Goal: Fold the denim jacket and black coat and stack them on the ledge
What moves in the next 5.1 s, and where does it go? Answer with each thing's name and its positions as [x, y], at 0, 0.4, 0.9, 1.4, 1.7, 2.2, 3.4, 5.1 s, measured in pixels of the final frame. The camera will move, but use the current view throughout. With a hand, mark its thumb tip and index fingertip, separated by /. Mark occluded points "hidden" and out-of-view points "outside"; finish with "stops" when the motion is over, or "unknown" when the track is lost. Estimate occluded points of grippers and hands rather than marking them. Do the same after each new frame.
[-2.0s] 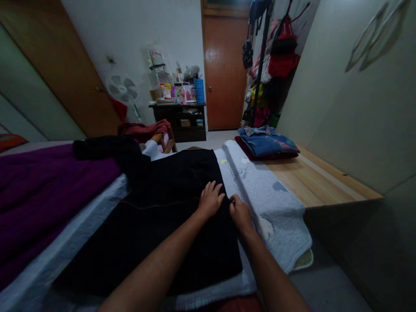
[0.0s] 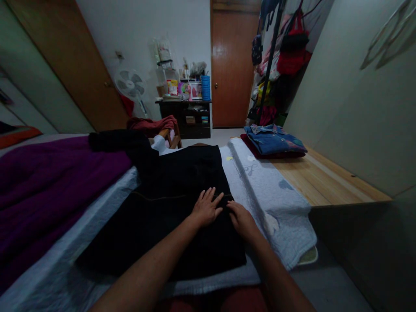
left hand: [222, 209]/[223, 195] [220, 210]/[225, 201] [218, 211]/[222, 207] [215, 228]/[221, 214] [216, 257]/[222, 242] [215, 262]/[221, 242] [197, 262]/[220, 245] [189, 183]/[179, 170]
right hand: [232, 213]/[225, 204] [236, 203]/[231, 198] [228, 209]/[226, 199] [225, 236]/[222, 217] [230, 238]/[225, 228] [225, 215]/[223, 217] [250, 227]/[250, 232] [213, 187]/[212, 177]

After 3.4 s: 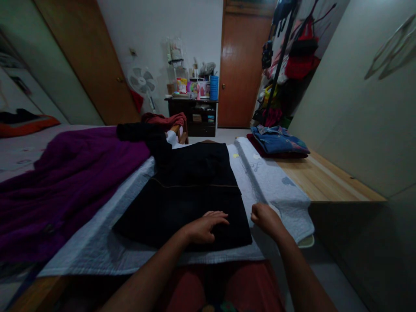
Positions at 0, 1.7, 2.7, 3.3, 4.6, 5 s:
black coat: [194, 187] [197, 188] [195, 185] [193, 184] [186, 178] [186, 177]
left hand: [209, 238]/[229, 226] [200, 175]/[191, 163] [203, 168]/[203, 164] [212, 159]/[214, 156] [224, 147]/[224, 147] [225, 147]/[224, 145]
right hand: [256, 214]/[255, 218] [222, 179]/[221, 171] [224, 162]/[223, 160] [219, 167]/[221, 162] [224, 166]/[223, 159] [221, 167]/[221, 162]

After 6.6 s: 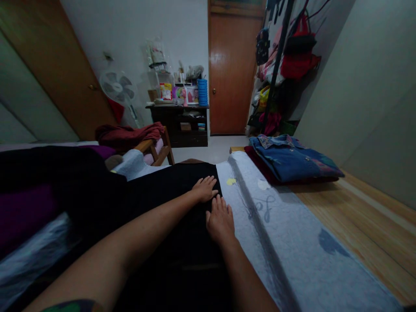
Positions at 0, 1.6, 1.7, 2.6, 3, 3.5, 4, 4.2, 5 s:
black coat: [146, 243] [144, 272] [144, 272] [129, 292] [126, 291] [125, 293] [128, 281] [122, 285] [126, 277]
right hand: [208, 212]/[214, 198] [185, 238]/[192, 215] [185, 239]/[192, 215] [185, 240]/[193, 215] [183, 238]/[193, 215] [187, 217]/[190, 218] [191, 198]/[188, 189] [185, 203]/[188, 189] [187, 195]/[189, 188]

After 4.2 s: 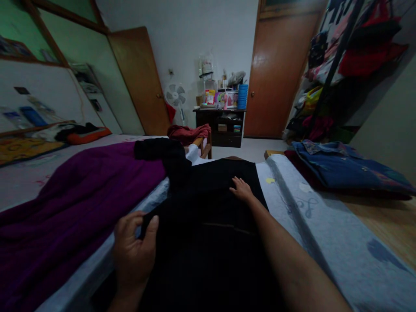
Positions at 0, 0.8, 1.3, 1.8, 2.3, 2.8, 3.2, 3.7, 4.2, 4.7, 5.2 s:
left hand: [155, 218]/[149, 222] [229, 210]/[232, 202] [228, 191]/[223, 184] [233, 195]/[226, 186] [232, 194]/[226, 185] [224, 197]/[224, 190] [224, 197]/[222, 188] [228, 202]/[222, 188] [230, 210]/[223, 189] [240, 201]/[231, 189] [242, 204]/[231, 189]
right hand: [230, 189]/[232, 180] [232, 183]/[233, 178] [231, 181]/[233, 174] [238, 174]/[240, 169] [240, 177]/[243, 170] [236, 204]/[231, 204] [238, 209]/[234, 206] [235, 211]/[233, 209] [248, 195]/[243, 195] [246, 204]/[244, 194] [243, 181]/[241, 175]

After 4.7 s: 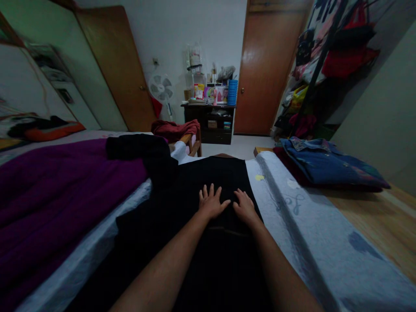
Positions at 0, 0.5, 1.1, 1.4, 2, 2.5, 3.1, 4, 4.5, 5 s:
black coat: [192, 225] [188, 222] [181, 218] [183, 220] [187, 221] [196, 225] [193, 231] [194, 240] [195, 246] [198, 243]
right hand: [235, 203]/[233, 193] [233, 179]/[231, 173] [230, 171]/[237, 165] [231, 171]/[236, 165] [226, 180]/[227, 171] [228, 210]/[228, 200] [216, 231]/[214, 218] [221, 268]/[219, 241] [235, 253]/[229, 243] [231, 254]/[235, 230]

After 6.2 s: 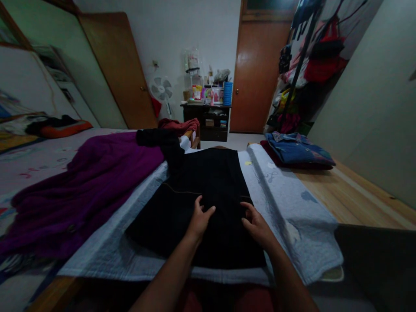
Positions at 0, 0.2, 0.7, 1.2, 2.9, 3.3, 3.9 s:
black coat: [205, 196] [205, 195] [204, 195] [201, 193] [200, 190] stops
left hand: [215, 205]/[203, 196] [213, 195]/[202, 188] [214, 205]/[210, 190] [233, 200]/[229, 188] [227, 160]/[228, 156] stops
right hand: [243, 219]/[240, 204] [243, 219]/[241, 204] [242, 221]/[240, 207] [242, 195]/[240, 190] [238, 193]/[233, 187] stops

